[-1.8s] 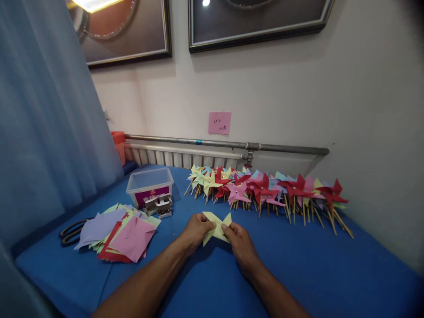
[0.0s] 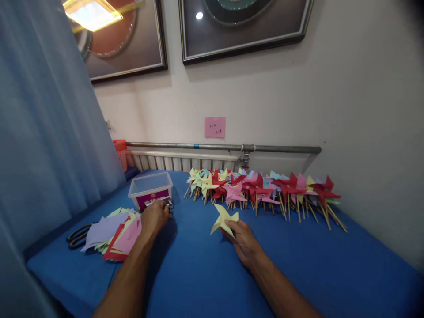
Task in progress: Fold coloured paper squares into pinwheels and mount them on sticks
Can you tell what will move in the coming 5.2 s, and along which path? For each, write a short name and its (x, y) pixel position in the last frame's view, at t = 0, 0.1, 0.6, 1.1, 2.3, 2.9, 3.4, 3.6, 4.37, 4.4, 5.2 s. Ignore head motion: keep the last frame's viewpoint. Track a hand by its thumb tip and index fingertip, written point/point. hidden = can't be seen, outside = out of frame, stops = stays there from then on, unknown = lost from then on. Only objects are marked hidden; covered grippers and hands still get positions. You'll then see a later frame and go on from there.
small metal pin: hidden hidden hidden hidden hidden (198, 227) (202, 224) (203, 223) (209, 219) (211, 219) (215, 222)
left hand: (168, 205)/(169, 210) (162, 208)/(163, 213) (165, 210)/(167, 209) (164, 209)/(165, 210) (183, 216)/(187, 218) (192, 227)/(196, 229) (196, 227)/(200, 229) (197, 225)/(200, 229) (208, 216)/(207, 219) (209, 217)/(208, 220) (215, 223)/(216, 227)

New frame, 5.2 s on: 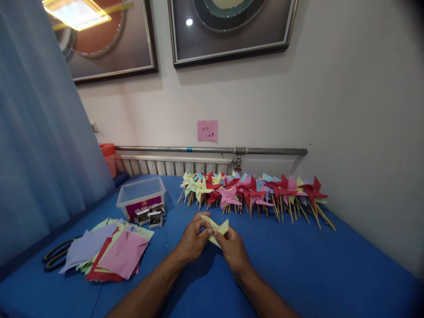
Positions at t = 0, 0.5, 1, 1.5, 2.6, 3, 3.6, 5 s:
left hand: (210, 230)/(211, 234) (209, 230)/(209, 234) (209, 231)/(208, 234) (208, 230)/(208, 234) (207, 230)/(207, 235) (206, 221)/(203, 224) (214, 233)/(207, 232) (212, 234)/(210, 234)

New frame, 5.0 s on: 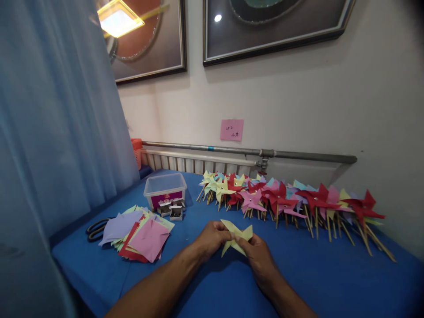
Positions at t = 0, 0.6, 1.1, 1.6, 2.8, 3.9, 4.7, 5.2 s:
pale yellow paper pinwheel: (236, 238) (236, 237) (232, 238) (233, 236) (244, 234) stops
left hand: (235, 236)/(232, 237) (210, 199)/(210, 207) unknown
right hand: (233, 233)/(232, 232) (233, 234)/(233, 233) (233, 235)/(231, 236) (232, 234)/(233, 234) (241, 230)/(243, 229) stops

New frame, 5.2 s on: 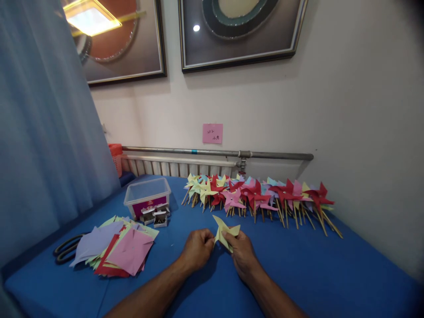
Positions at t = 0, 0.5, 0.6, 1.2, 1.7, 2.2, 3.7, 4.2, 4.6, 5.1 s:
pale yellow paper pinwheel: (224, 232) (225, 232) (225, 232) (231, 226) (220, 215) (213, 209) (232, 194) stops
small metal pin: hidden hidden hidden hidden (219, 215) (212, 208) hidden hidden hidden hidden
wooden stick: (215, 244) (216, 243) (216, 242) (219, 240) (213, 229) (212, 227) (229, 207) (229, 207) (229, 208) (228, 212)
left hand: (211, 240)/(214, 246) (213, 240)/(215, 246) (213, 239)/(215, 245) (213, 245)/(215, 250) (210, 236)/(210, 240) (214, 234)/(210, 237) (214, 240)/(213, 243) (215, 241)/(214, 244) (215, 241)/(214, 244) (205, 228)/(205, 235)
right hand: (221, 230)/(223, 229) (221, 229)/(223, 228) (221, 229)/(225, 227) (230, 224)/(232, 223) (232, 220)/(231, 224) (213, 241)/(212, 243) (231, 213)/(229, 217) (231, 212)/(229, 215) (231, 212)/(228, 215) (217, 227)/(219, 241)

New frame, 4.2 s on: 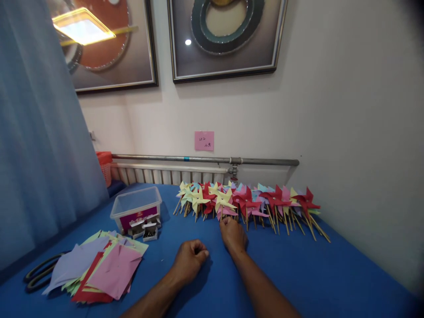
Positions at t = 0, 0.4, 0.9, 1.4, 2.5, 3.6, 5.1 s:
pink paper square: (116, 270) (116, 270) (116, 270) (116, 270) (116, 270) (97, 271) (211, 246)
left hand: (207, 252)/(205, 256) (207, 253)/(205, 256) (196, 239)/(196, 247) (190, 252)/(192, 258) (110, 279)/(113, 283) (96, 268)/(101, 264) (204, 236)/(199, 238)
right hand: (223, 220)/(221, 223) (223, 220)/(220, 223) (208, 238)/(211, 252) (200, 254)/(199, 271) (194, 256)/(201, 271) (194, 256)/(201, 272) (211, 237)/(208, 236)

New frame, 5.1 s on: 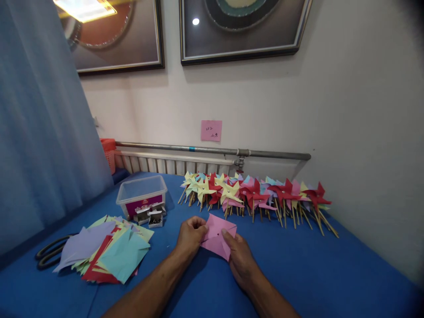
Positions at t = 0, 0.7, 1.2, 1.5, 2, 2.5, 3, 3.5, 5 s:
left hand: (212, 226)/(206, 228) (209, 236)/(218, 235) (213, 233)/(215, 232) (215, 232)/(210, 234) (214, 230)/(208, 232) (216, 231)/(210, 232) (215, 229)/(205, 232) (216, 228)/(206, 233) (214, 240)/(210, 241)
right hand: (219, 228)/(215, 226) (223, 225)/(218, 229) (218, 231)/(217, 228) (216, 232)/(215, 227) (216, 232)/(214, 229) (215, 233)/(212, 233) (215, 232)/(211, 233) (213, 233)/(211, 231) (226, 216)/(217, 226)

